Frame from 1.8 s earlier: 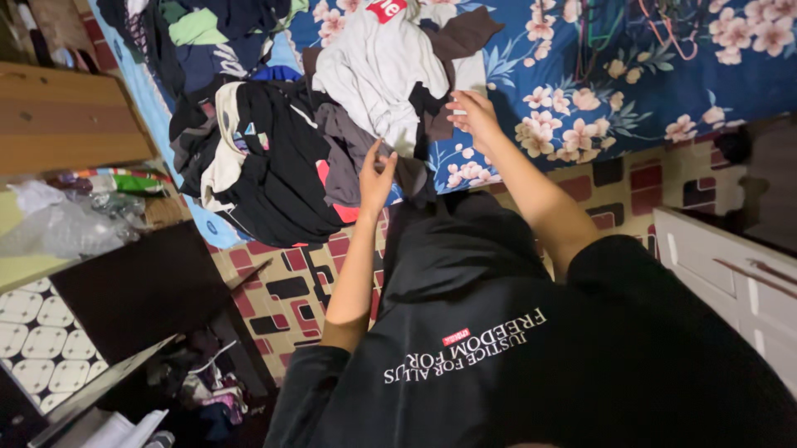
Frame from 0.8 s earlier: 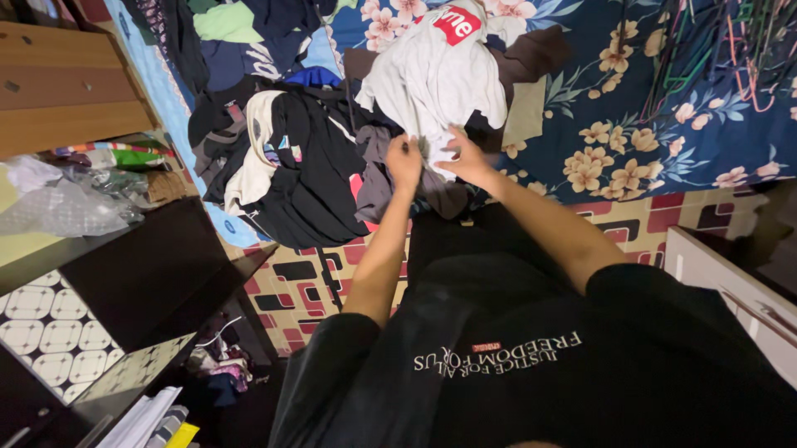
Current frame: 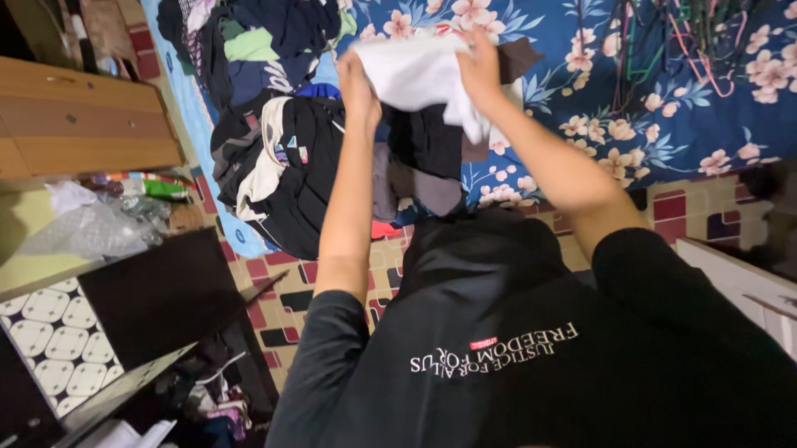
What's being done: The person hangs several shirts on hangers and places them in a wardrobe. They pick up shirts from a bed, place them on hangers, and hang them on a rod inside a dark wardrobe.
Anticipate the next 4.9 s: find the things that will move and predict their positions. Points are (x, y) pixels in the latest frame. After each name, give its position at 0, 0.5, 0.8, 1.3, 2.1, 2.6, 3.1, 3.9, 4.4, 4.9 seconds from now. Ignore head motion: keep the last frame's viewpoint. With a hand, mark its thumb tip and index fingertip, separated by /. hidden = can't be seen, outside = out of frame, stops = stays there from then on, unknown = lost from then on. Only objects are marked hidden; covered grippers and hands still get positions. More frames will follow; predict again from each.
white Supreme T-shirt: (417, 72) (442, 121) (439, 127) (441, 118) stops
dark gray plastic hanger: hidden hidden hidden hidden outside (600, 2) (597, 8) (573, 90) (487, 186) (494, 221)
left hand: (352, 48)/(358, 40) (385, 158)/(391, 157) (378, 179)/(379, 183) (411, 170)/(413, 167) (555, 93)/(559, 90) (575, 67)/(577, 64) (568, 80)/(571, 75) (555, 139)/(560, 123) (478, 191)/(478, 165) (474, 210)/(483, 200)
right hand: (458, 53)/(464, 27) (473, 181)/(476, 171) (452, 197)/(449, 195) (507, 188)/(506, 182) (604, 95)/(602, 97) (587, 59)/(594, 52) (580, 50)/(588, 43) (582, 150)/(584, 140) (548, 204)/(546, 190) (527, 210)/(525, 196)

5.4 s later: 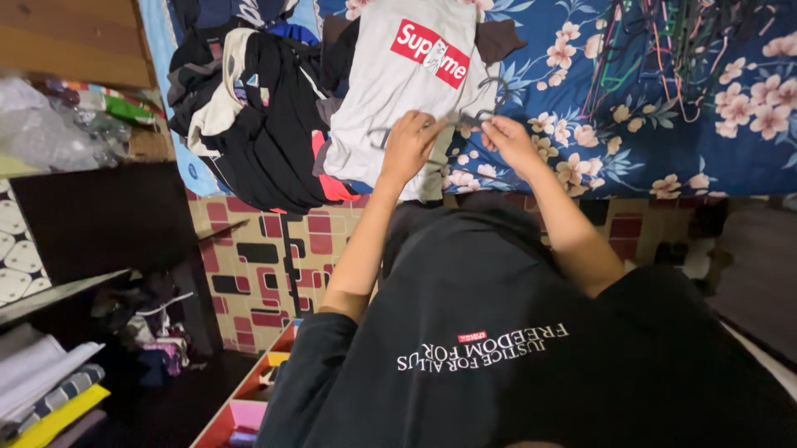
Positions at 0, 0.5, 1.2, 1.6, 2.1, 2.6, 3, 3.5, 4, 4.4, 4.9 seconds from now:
white Supreme T-shirt: (411, 85) (411, 85) (411, 85) (424, 75) (425, 77) (415, 65) (393, 59) (392, 116) (425, 131) (433, 130) (435, 131)
dark gray plastic hanger: (455, 134) (507, 60) (498, 8) outside outside outside (448, 0) (485, 82) (502, 102) stops
left hand: (437, 136)/(443, 122) (421, 80)/(424, 67) (434, 24)/(447, 3) (426, 27)/(443, 6) (423, 44)/(446, 8) (426, 49)/(432, 40) (430, 61)/(433, 50) (429, 119)/(412, 128) (428, 109)/(432, 89) (417, 109)/(426, 91) (424, 106)/(432, 90)
right hand: (485, 123)/(483, 134) (541, 72)/(531, 74) (538, 24)/(529, 26) outside outside/(529, 7) outside outside/(483, 13) (508, 76)/(513, 85) (522, 101)/(535, 113) stops

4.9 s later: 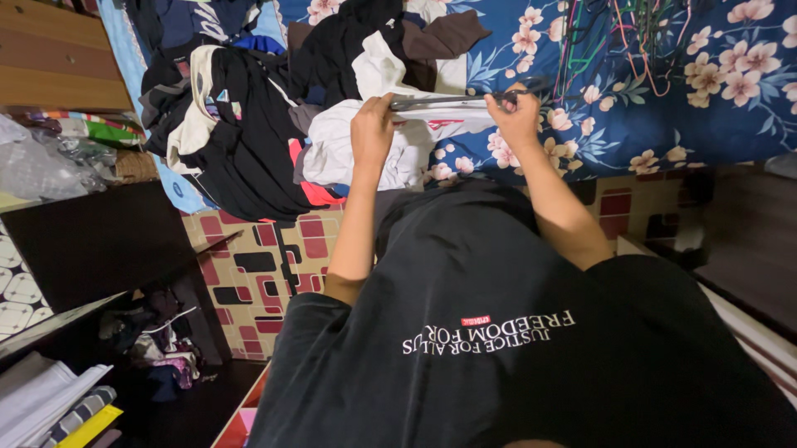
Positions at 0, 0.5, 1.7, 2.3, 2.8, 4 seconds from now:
white Supreme T-shirt: (398, 134) (403, 130) (408, 137) (375, 175) (326, 257) (279, 375)
dark gray plastic hanger: (463, 100) (469, 94) (465, 96) (430, 146) (341, 252) (280, 358)
left hand: (385, 111)/(391, 94) (392, 109)/(399, 96) (410, 117)/(395, 89) (381, 176)/(378, 171) (314, 297)/(310, 291) (294, 394)/(287, 395)
right hand: (485, 99)/(504, 107) (494, 90)/(513, 98) (482, 89)/(493, 89) (454, 144)/(462, 119) (383, 224)/(378, 217) (273, 322)/(266, 323)

